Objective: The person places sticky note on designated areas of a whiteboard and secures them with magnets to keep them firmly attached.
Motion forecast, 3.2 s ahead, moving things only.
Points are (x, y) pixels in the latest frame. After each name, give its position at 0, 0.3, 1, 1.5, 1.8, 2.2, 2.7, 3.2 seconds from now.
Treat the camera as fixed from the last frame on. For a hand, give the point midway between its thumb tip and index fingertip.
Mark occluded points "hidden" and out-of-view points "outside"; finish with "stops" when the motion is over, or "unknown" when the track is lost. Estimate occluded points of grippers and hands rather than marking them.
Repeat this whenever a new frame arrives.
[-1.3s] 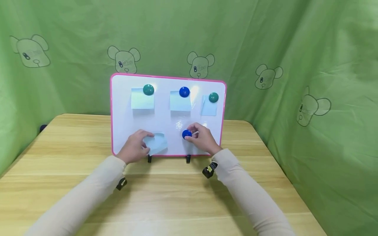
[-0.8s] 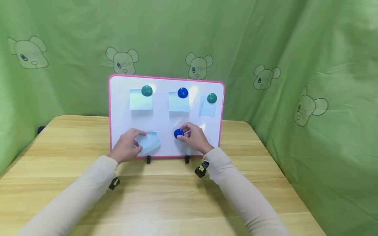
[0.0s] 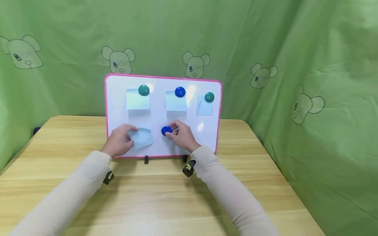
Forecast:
round blue magnet: (167, 131) (163, 132) (157, 131) (152, 132) (147, 134) (147, 131) (148, 126) (148, 126)
right hand: (177, 130) (173, 131) (168, 131) (162, 132) (157, 133) (157, 130) (158, 126) (161, 127)

